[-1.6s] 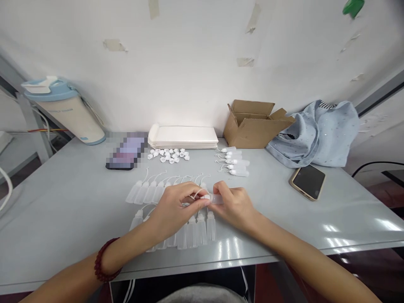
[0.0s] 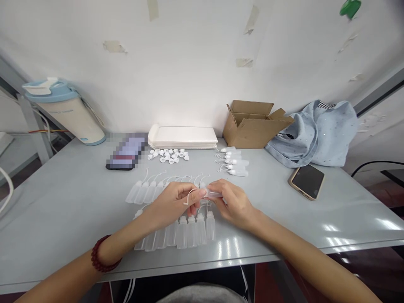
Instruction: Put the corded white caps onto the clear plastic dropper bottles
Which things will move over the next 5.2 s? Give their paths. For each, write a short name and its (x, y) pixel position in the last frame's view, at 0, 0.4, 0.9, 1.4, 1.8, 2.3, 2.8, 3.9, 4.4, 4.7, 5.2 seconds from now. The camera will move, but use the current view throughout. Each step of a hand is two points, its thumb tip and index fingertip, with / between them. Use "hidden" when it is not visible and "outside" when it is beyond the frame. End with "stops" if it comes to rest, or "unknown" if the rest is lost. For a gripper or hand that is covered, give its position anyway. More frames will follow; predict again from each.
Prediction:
clear plastic dropper bottle: (213, 194) (214, 194) (213, 197) (213, 196) (216, 195) (215, 197) (215, 200) (215, 206) (214, 196) (232, 161) (239, 154)
small white cap: (203, 193) (202, 193) (202, 195) (202, 194) (202, 197) (205, 198) (206, 200) (208, 206) (205, 196) (223, 160) (231, 154)
left hand: (206, 192)/(200, 207) (206, 197)/(206, 197) (202, 196)/(199, 207) (202, 195)/(196, 210) (205, 200)/(202, 208) (205, 194)/(195, 216) (205, 205)/(202, 207) (213, 214)/(204, 213) (205, 201)/(198, 203) (171, 167)/(174, 165) (159, 162)/(166, 161)
right hand: (215, 193)/(207, 193) (211, 195)/(208, 192) (208, 200)/(206, 195) (207, 202)/(206, 196) (206, 200)/(208, 201) (209, 200)/(208, 200) (207, 188)/(223, 201) (210, 187)/(212, 202) (208, 184)/(214, 196) (230, 160)/(231, 163) (240, 155)/(241, 152)

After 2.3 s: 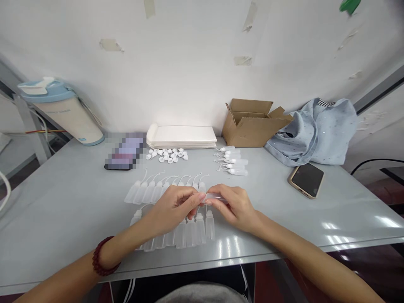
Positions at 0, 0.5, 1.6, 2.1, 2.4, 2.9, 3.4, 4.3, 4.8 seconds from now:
clear plastic dropper bottle: (214, 197) (213, 199) (214, 205) (213, 196) (231, 160) (238, 153) (234, 154) stops
clear plastic dropper bottle: (210, 226) (210, 226) (210, 226) (210, 226) (210, 226) (210, 226) (210, 226) (210, 226) (216, 217)
small white cap: (203, 198) (204, 200) (207, 206) (204, 196) (221, 159) (230, 153) (226, 156) stops
left hand: (204, 193)/(194, 216) (204, 205)/(201, 207) (212, 213)/(203, 212) (204, 201)/(197, 202) (169, 166)/(173, 164) (158, 162)/(165, 160) (161, 165)/(166, 165) (172, 167)/(171, 165) (176, 170)/(175, 167)
right hand: (208, 199)/(207, 199) (206, 187)/(222, 201) (209, 186)/(211, 201) (207, 183)/(213, 195) (229, 160)/(230, 162) (239, 154)/(241, 151) (240, 154)/(238, 153) (211, 219)/(228, 225) (215, 211)/(231, 215)

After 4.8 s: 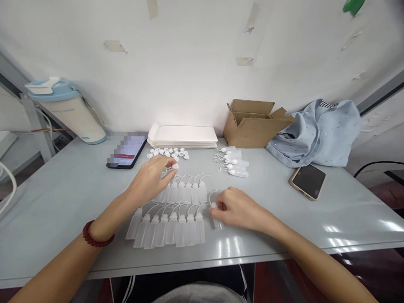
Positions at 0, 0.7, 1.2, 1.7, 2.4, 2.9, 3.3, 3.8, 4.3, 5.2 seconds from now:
clear plastic dropper bottle: (216, 216) (210, 197) (209, 195) (213, 196) (213, 196) (214, 196) (214, 198) (212, 198) (213, 190) (214, 189)
small white cap: (175, 167) (200, 192) (201, 194) (202, 194) (202, 195) (201, 195) (203, 196) (202, 197) (198, 189) (201, 193)
left hand: (177, 169)/(176, 167) (200, 193)/(203, 194) (201, 191)/(199, 200) (199, 196)/(203, 195) (200, 197)/(206, 196) (206, 199)/(197, 210) (203, 196)/(203, 203) (204, 194)/(199, 209) (198, 192)/(200, 196) (198, 198)/(204, 196)
right hand: (214, 210)/(230, 214) (207, 195)/(207, 203) (210, 185)/(209, 201) (209, 181)/(209, 191) (208, 181)/(209, 190) (209, 181)/(210, 190) (209, 183)/(210, 189) (207, 183)/(208, 189) (210, 190)/(206, 195) (212, 189)/(205, 190)

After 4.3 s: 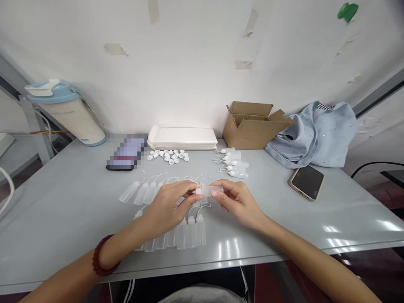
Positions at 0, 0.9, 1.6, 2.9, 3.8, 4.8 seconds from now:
clear plastic dropper bottle: (214, 191) (215, 191) (214, 190) (239, 155) (235, 157) (234, 156)
small white cap: (199, 191) (202, 194) (199, 193) (228, 153) (227, 159) (226, 158)
left hand: (199, 193)/(200, 198) (199, 199)/(204, 198) (203, 195)/(198, 205) (168, 165)/(173, 165) (171, 166)/(180, 164) (177, 167)/(180, 163)
right hand: (210, 192)/(207, 196) (212, 191)/(206, 192) (213, 192)/(205, 186) (236, 155)/(233, 153) (238, 158)/(234, 155) (208, 186)/(208, 185)

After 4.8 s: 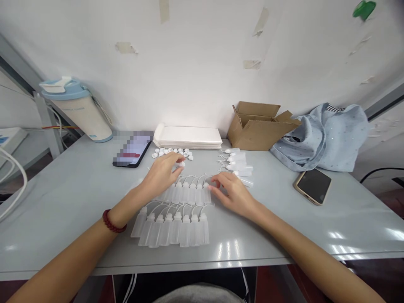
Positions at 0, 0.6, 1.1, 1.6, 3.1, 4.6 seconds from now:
clear plastic dropper bottle: (206, 194) (210, 192) (213, 181) (209, 185) (213, 187) (212, 190)
small white cap: (182, 163) (191, 174) (195, 177) (200, 179) (202, 185) (204, 192)
left hand: (181, 165)/(184, 162) (191, 176)/(196, 172) (198, 179)/(197, 176) (200, 178)/(200, 180) (201, 188)/(204, 189) (204, 197)/(200, 198)
right hand: (212, 186)/(212, 185) (210, 193)/(219, 197) (212, 186)/(219, 188) (211, 190)/(214, 188) (212, 192)/(218, 190) (216, 182)/(220, 190)

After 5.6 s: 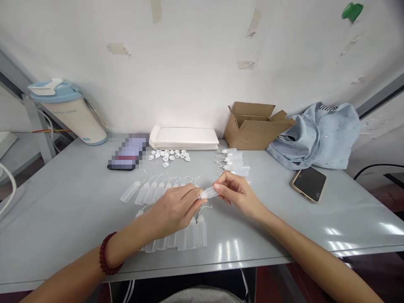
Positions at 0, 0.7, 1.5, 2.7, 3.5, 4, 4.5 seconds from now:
clear plastic dropper bottle: (211, 193) (240, 158) (238, 165) stops
clear plastic dropper bottle: (202, 231) (202, 231) (202, 231) (204, 228) (210, 197) (209, 198) (209, 193)
small white cap: (203, 195) (230, 158) (227, 167) stops
small white cap: hidden hidden hidden (187, 177) (197, 186) stops
left hand: (201, 200)/(202, 201) (166, 165)/(169, 168) (167, 168)/(170, 172) (191, 182)/(192, 174) (199, 189)/(199, 185) (199, 188)/(200, 183) (201, 188)/(199, 186)
right hand: (214, 184)/(219, 192) (237, 157)/(244, 156) (248, 161)/(239, 163) (206, 234)/(221, 235) (210, 205)/(208, 207) (211, 200)/(208, 209) (210, 192)/(207, 203)

